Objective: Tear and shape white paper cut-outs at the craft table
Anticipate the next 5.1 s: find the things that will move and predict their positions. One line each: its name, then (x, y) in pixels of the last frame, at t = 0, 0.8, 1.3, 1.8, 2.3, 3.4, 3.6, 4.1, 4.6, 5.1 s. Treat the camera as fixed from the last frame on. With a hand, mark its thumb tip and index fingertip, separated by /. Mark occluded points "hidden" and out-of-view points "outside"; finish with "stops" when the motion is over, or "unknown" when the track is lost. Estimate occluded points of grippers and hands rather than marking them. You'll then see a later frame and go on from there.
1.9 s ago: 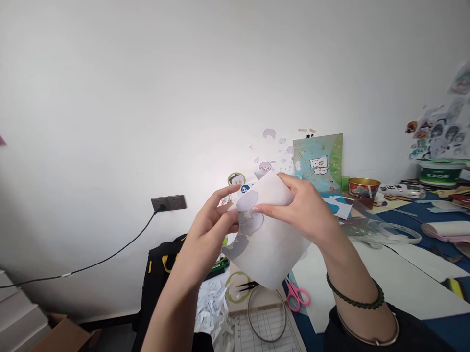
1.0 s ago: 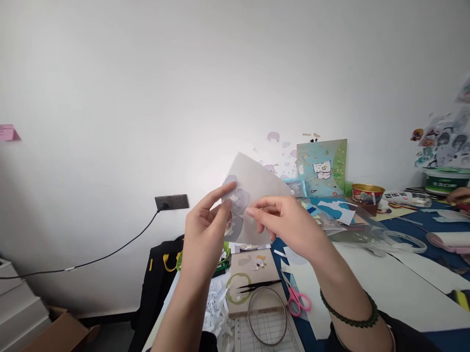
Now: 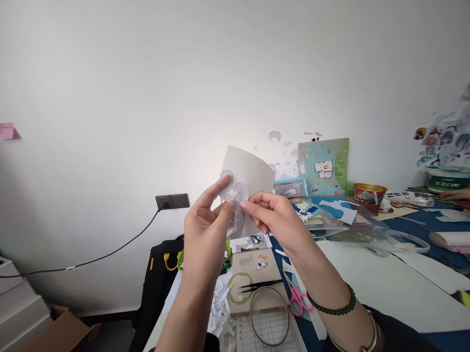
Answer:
white paper sheet with lavender printed shapes: (247, 184) (247, 183) (250, 183) (265, 216) (269, 223) (246, 166) (252, 166) (245, 169) (241, 174) (248, 175)
left hand: (240, 199)/(229, 177) (240, 199)/(228, 177) (245, 200)/(229, 178) (250, 209)/(245, 187) (260, 212)/(247, 193) (210, 191)/(206, 196) (235, 194)/(225, 197) (227, 191)/(226, 201) (230, 190)/(233, 199) (235, 193)/(233, 199)
right hand: (242, 202)/(247, 213) (242, 203)/(249, 213) (241, 202)/(246, 213) (261, 195)/(271, 179) (265, 199)/(272, 192) (246, 208)/(243, 203) (245, 204)/(248, 177) (242, 204)/(243, 199) (248, 198)/(247, 186) (249, 197)/(250, 179)

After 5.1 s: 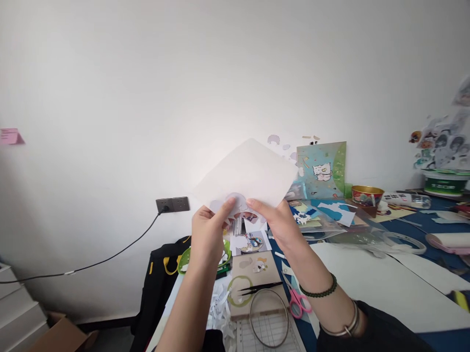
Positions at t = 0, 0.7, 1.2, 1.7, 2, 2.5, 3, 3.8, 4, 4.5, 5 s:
white paper sheet with lavender printed shapes: (246, 178) (366, 266) (334, 274) (349, 270) (349, 270) (349, 270) (349, 270) (333, 276) (334, 276) (334, 267) (321, 257)
left hand: (234, 196)/(232, 202) (227, 195)/(226, 191) (214, 193)/(210, 199) (220, 196)/(220, 200) (222, 198)/(222, 200) (237, 255)/(237, 257) (248, 270)/(251, 267) (255, 277)/(257, 274) (253, 277)/(256, 276) (253, 274)/(255, 275) (271, 284)/(253, 246)
right hand: (247, 200)/(248, 183) (366, 270)/(375, 265) (343, 289)/(350, 314) (284, 262)/(286, 248) (285, 260)/(286, 248) (288, 252)/(286, 246) (286, 263)/(285, 271) (343, 257)/(370, 256) (341, 258)/(371, 257) (360, 238)/(364, 243) (354, 244)/(354, 243)

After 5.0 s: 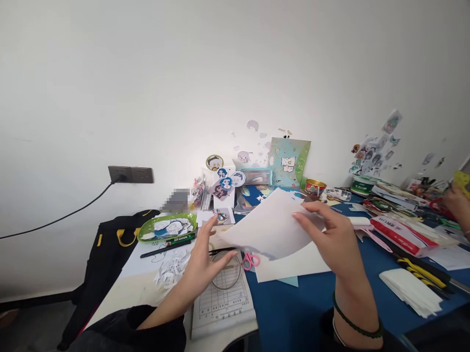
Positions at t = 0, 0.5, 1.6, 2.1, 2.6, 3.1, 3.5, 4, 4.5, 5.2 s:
white paper sheet with lavender printed shapes: (273, 225) (259, 226) (256, 174) stops
left hand: (231, 248)/(220, 218) (233, 246)/(234, 249) unknown
right hand: (296, 215)/(297, 215) (278, 245)/(272, 235) (260, 164)/(262, 163) (266, 169)/(264, 164) (231, 226)/(229, 232) (233, 235)/(229, 238) (227, 226)/(222, 229) (231, 226)/(226, 229) (238, 225)/(234, 228) (235, 231)/(228, 230)

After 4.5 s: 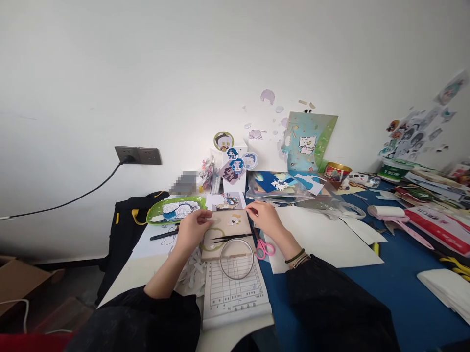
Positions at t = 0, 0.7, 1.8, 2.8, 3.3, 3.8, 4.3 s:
right hand: (250, 210)/(245, 213) (246, 216)/(238, 215) (241, 210)/(243, 215) (249, 216)/(243, 219) (244, 213)/(244, 215) (243, 214)/(243, 215) (241, 215)/(240, 216)

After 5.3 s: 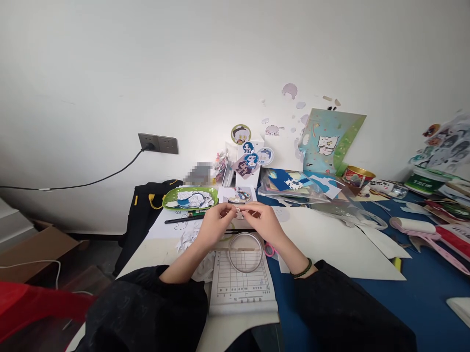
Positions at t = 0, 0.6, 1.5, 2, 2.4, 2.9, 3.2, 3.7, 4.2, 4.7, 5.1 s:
small white paper strip: (239, 209) (238, 209) (255, 198) (254, 198) (248, 209) (249, 209) (250, 209) (249, 210) (250, 209) (251, 208) (255, 202)
right hand: (244, 212)/(235, 209) (240, 213)/(234, 211) (255, 201)/(249, 198) (255, 201)/(249, 197) (251, 210)/(247, 209) (251, 212)/(248, 212) (251, 211)/(248, 211) (251, 212)/(248, 211) (252, 212)/(248, 210) (255, 211)/(250, 215) (258, 206)/(254, 206)

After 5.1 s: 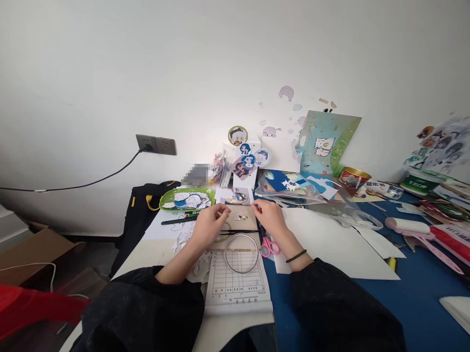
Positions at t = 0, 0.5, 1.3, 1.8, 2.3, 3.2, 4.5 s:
left hand: (227, 211)/(229, 216) (222, 213)/(225, 215) (222, 214)/(225, 216) (219, 195)/(225, 204) (217, 200)/(219, 201) (218, 200)/(219, 202) (220, 206)/(223, 205)
right hand: (255, 207)/(251, 207) (245, 202)/(243, 200) (246, 199)/(247, 202) (232, 209)/(230, 209) (247, 202)/(247, 200) (244, 202)/(244, 204) (230, 209)/(227, 211)

